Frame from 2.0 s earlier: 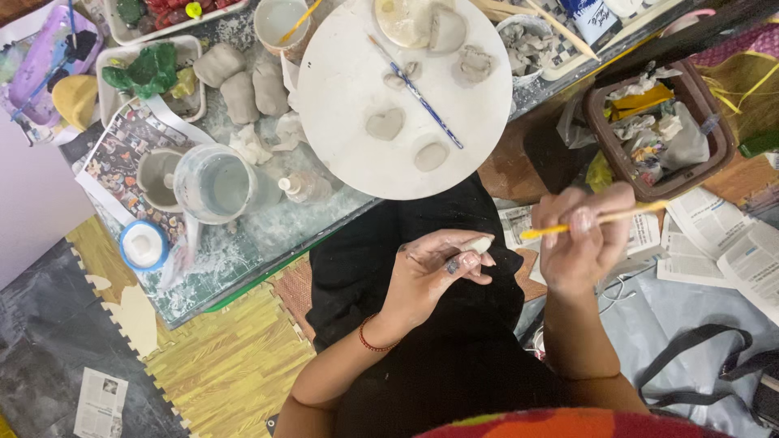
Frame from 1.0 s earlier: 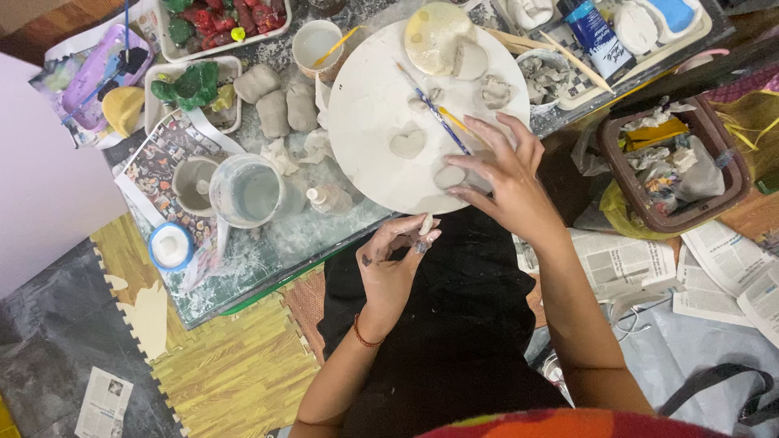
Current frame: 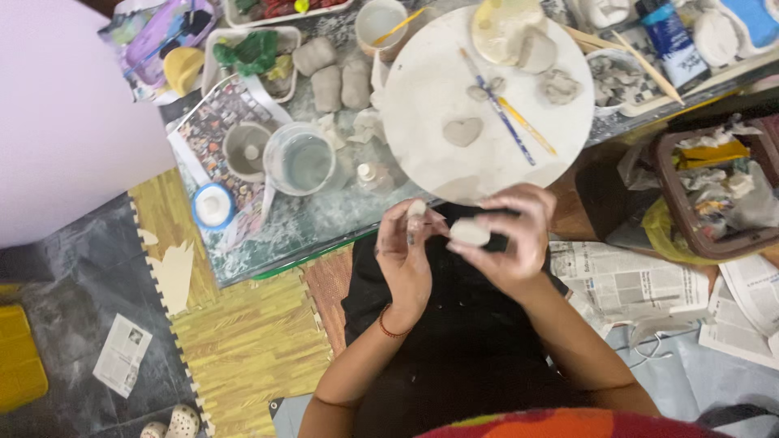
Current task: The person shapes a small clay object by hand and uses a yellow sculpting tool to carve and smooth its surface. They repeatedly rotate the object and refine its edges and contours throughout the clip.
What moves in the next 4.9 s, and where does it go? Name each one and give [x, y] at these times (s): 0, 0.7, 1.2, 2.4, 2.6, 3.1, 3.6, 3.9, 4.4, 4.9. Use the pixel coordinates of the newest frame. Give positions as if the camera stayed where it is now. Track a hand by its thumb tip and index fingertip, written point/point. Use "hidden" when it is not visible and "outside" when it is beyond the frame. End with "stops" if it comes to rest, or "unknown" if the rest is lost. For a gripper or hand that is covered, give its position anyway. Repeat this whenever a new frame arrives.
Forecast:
small scored clay piece: [416, 211] [433, 222] [329, 224] [431, 89] [448, 88] [459, 94] [431, 114] [322, 165] [342, 174] [470, 153]
oval clay piece: [470, 232] [408, 292] [364, 282] [477, 165] [491, 163] [496, 167] [475, 180] [392, 213] [401, 238] [477, 246]
small clay-smeared bottle: [374, 176] [374, 176] [374, 176] [557, 266] [564, 273] [579, 298] [566, 311] [425, 215] [407, 198] [389, 181]
left hand: [417, 219]/[420, 203] [422, 230]/[442, 222] [326, 236]/[340, 217] [436, 106]/[439, 82] [452, 107]/[450, 77] [464, 111]/[461, 87] [435, 126]/[434, 102] [334, 173]/[322, 151] [347, 183]/[347, 161] [466, 175]/[476, 145]
right hand: [447, 243]/[481, 217] [417, 303]/[405, 277] [408, 217]/[422, 191] [521, 253]/[568, 239] [527, 256]/[582, 256] [538, 296]/[583, 279] [525, 300]/[590, 301] [419, 226]/[438, 190] [362, 205]/[364, 180] [516, 260]/[547, 217]

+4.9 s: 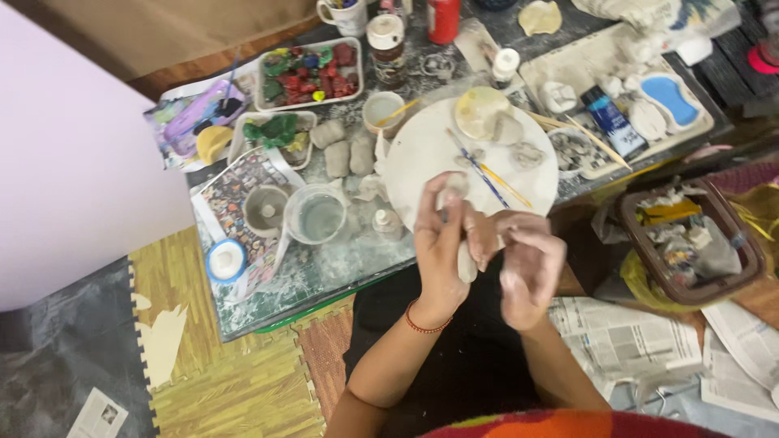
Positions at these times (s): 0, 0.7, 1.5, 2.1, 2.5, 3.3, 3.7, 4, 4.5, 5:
small scored clay piece: [455, 185] [524, 229] [539, 259] [539, 269] [541, 271] [538, 272] [542, 270] [545, 268] [526, 260] [453, 248]
oval clay piece: [466, 262] [570, 269] [571, 271] [568, 277] [562, 280] [565, 278] [567, 275] [566, 276] [553, 267] [470, 254]
left hand: [454, 202]/[460, 179] [529, 242]/[525, 220] [535, 275]/[541, 246] [535, 281]/[546, 258] [538, 285]/[537, 263] [544, 284]/[543, 260] [547, 280]/[547, 259] [549, 279]/[549, 259] [536, 280]/[528, 244] [453, 254]/[445, 242]
right hand: [500, 272]/[521, 234] [540, 282]/[580, 249] [550, 289]/[587, 252] [549, 293]/[583, 256] [543, 295]/[579, 258] [544, 290]/[578, 255] [543, 286]/[578, 255] [539, 286]/[575, 257] [533, 273]/[566, 255] [536, 256]/[562, 213]

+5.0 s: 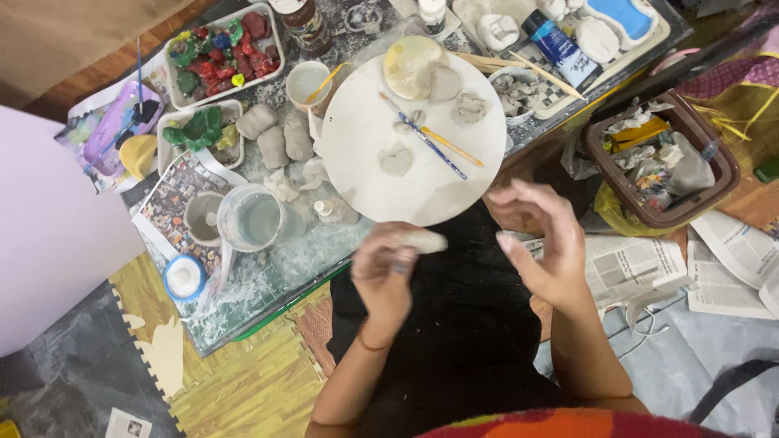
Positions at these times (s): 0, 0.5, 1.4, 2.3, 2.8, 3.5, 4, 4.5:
yellow sculpting tool: [452, 146] [448, 148] [550, 247] [543, 241] [550, 252] [542, 241] [536, 253] [551, 247]
small scored clay piece: [411, 240] [348, 242] [450, 237] [457, 251] [445, 245] [452, 224] stops
oval clay piece: [431, 242] [366, 239] [468, 230] [475, 242] [475, 237] [484, 219] stops
left hand: [413, 244]/[402, 235] [362, 250]/[339, 236] [452, 244]/[445, 238] [463, 258]/[449, 251] [464, 256]/[449, 236] [480, 240]/[454, 210] [483, 237]/[455, 206] [481, 233]/[441, 196]
right hand: [499, 235]/[517, 187] [458, 159]/[464, 147] [578, 241]/[572, 234] [566, 223]/[570, 221] [569, 246]/[572, 237] [563, 249]/[571, 233] [550, 259]/[563, 242] [567, 251]/[572, 237]

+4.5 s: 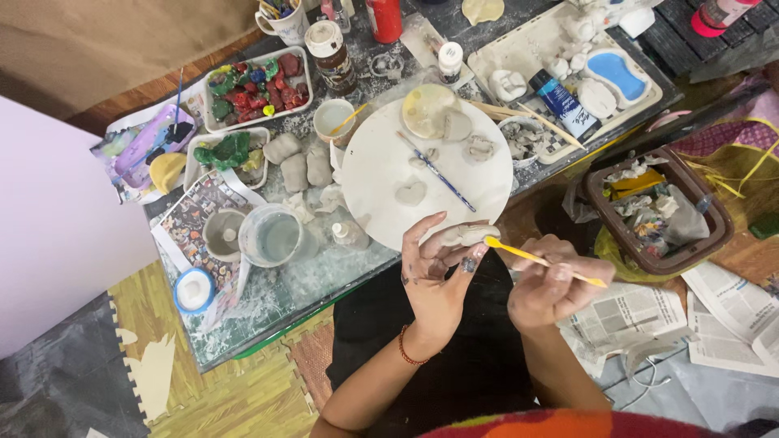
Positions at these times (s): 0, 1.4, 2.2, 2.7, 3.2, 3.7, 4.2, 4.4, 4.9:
yellow sculpting tool: [544, 262] [556, 267] [555, 271] [593, 253] [588, 293] [596, 250] [592, 253] [602, 264] [645, 256]
small scored clay piece: [455, 237] [487, 299] [489, 306] [490, 295] [483, 268] [501, 264] [497, 271] [495, 268] [497, 258]
oval clay piece: [484, 234] [513, 285] [513, 288] [513, 285] [512, 266] [525, 269] [530, 270] [530, 270] [519, 268]
left hand: [480, 250]/[444, 214] [489, 280]/[476, 260] [490, 293]/[485, 277] [497, 291]/[488, 266] [505, 278]/[501, 252] [515, 287]/[499, 249] [513, 290]/[469, 228] [513, 287]/[489, 238] [499, 276]/[492, 243]
right hand: [560, 268]/[564, 256] [572, 255]/[560, 255] [569, 263]/[560, 264] [609, 242]/[595, 251] [615, 298]/[607, 285] [550, 271]/[579, 270] [536, 277]/[578, 278] [534, 278]/[582, 285] [624, 303]/[615, 290]

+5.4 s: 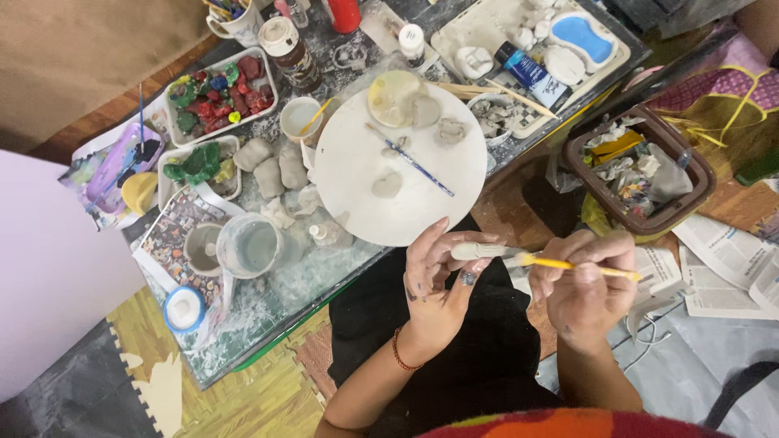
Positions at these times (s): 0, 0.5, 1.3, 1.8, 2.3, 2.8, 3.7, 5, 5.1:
yellow sculpting tool: [579, 266] [556, 268] [556, 268] [553, 245] [572, 233] [544, 222] [522, 196] [466, 191] [473, 194]
small scored clay piece: [466, 252] [462, 268] [467, 261] [459, 244] [450, 239] [444, 235] [429, 229] [395, 201] [385, 196]
oval clay piece: [494, 251] [487, 262] [494, 256] [488, 236] [479, 231] [475, 222] [450, 221] [395, 189] [390, 187]
left hand: [481, 263]/[447, 220] [476, 277]/[451, 239] [483, 273]/[466, 239] [474, 257]/[463, 236] [465, 244]/[455, 223] [464, 241]/[449, 223] [443, 235]/[420, 202] [384, 206]/[394, 180] [380, 200]/[392, 173]
right hand: [588, 264]/[585, 262] [543, 258]/[569, 254] [560, 253]/[581, 250] [557, 225]/[579, 232] [575, 207]/[597, 206] [547, 198]/[572, 200] [522, 175]/[541, 183] [466, 178]/[487, 180] [473, 184]/[493, 187]

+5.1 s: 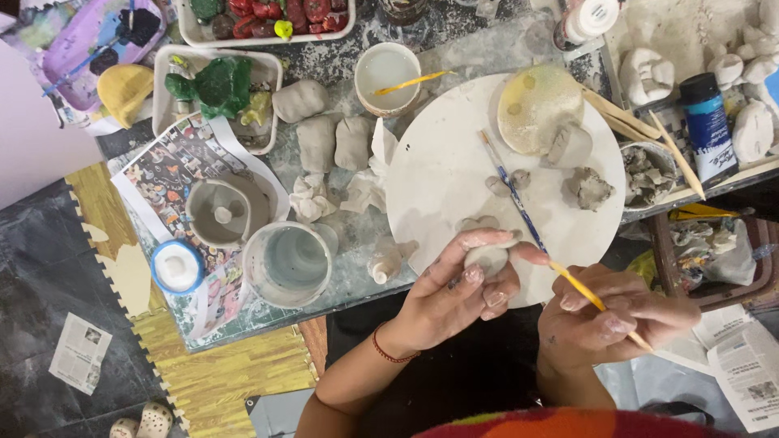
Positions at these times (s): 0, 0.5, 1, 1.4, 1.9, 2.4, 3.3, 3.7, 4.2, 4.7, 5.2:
yellow sculpting tool: [600, 305] [533, 325] [513, 305] [513, 301] [517, 312] [520, 316] [605, 280] [611, 293] [592, 295] [593, 301] [603, 314]
small scored clay piece: [483, 264] [481, 265] [496, 267] [499, 259] [499, 255] [488, 252] [501, 304] [510, 304] [500, 322] stops
oval clay piece: [495, 253] [493, 241] [494, 243] [495, 236] [494, 236] [494, 239] [520, 295] [526, 296] [536, 321] [539, 327] [541, 333]
left hand: [474, 266]/[505, 233] [480, 278]/[497, 223] [469, 263]/[505, 219] [471, 257]/[505, 223] [471, 252]/[504, 219] [466, 256]/[496, 217] [493, 280]/[503, 237] [502, 287]/[507, 242] [511, 323]/[515, 286] [511, 326]/[521, 285] [516, 329]/[535, 288]
right hand: [620, 314]/[625, 296] [529, 334]/[536, 326] [504, 311]/[515, 305] [506, 308]/[514, 302] [505, 311]/[521, 313] [512, 318]/[526, 316] [546, 313]/[595, 304] [541, 306]/[595, 309] [541, 337]/[588, 318] [536, 341]/[588, 324] [534, 343]/[593, 337]

